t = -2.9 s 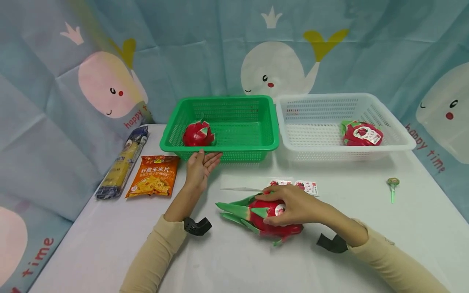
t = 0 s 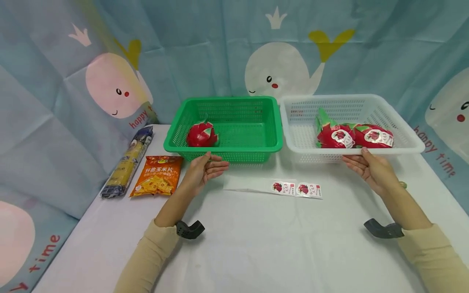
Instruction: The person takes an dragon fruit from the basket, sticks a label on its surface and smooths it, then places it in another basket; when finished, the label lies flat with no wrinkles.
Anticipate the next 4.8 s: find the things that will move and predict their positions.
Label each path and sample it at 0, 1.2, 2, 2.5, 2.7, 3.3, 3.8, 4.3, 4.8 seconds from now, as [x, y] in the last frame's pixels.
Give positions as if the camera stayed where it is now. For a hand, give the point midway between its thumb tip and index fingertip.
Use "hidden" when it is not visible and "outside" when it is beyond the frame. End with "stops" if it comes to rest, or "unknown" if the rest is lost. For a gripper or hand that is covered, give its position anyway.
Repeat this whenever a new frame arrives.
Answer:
red dragon fruit with green leaves: [202, 135] [214, 133] [225, 131] [225, 116] [233, 119] [277, 225] [282, 230] [281, 224] [279, 223]
left hand: [210, 154] [204, 127] [216, 130] [217, 117] [224, 124] [269, 228] [277, 234] [274, 227] [253, 182]
right hand: [354, 148] [351, 149] [351, 149] [351, 149] [351, 149] [349, 149] [320, 165] [291, 182] [289, 184]

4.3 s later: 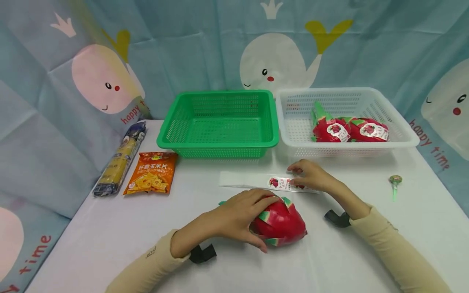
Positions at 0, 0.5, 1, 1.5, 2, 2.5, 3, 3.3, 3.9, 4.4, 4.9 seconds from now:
white and red fruit label: [280, 183] [280, 183] [280, 183] [277, 181] [280, 177] [281, 175] [286, 171] [282, 179] [292, 198] [291, 224] [294, 224]
left hand: [270, 225] [249, 179] [247, 174] [248, 174] [250, 170] [246, 171] [255, 164] [273, 171] [278, 196] [275, 220] [279, 219]
right hand: [287, 178] [285, 181] [285, 181] [282, 180] [272, 174] [280, 169] [283, 162] [278, 166] [299, 192] [297, 214] [296, 210]

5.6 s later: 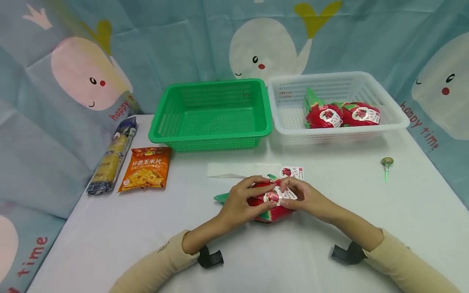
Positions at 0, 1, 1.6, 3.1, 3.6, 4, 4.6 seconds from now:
red dragon fruit with green leaves: [270, 201] [270, 201] [270, 201] [270, 211] [272, 209] [289, 170] [306, 106]
white and red fruit label: [279, 196] [281, 203] [280, 205] [277, 208] [281, 206] [306, 169] [308, 107]
left hand: [271, 198] [274, 205] [271, 203] [204, 139] stops
right hand: [279, 199] [288, 206] [288, 209] [253, 211] [258, 205] [282, 156] [305, 83]

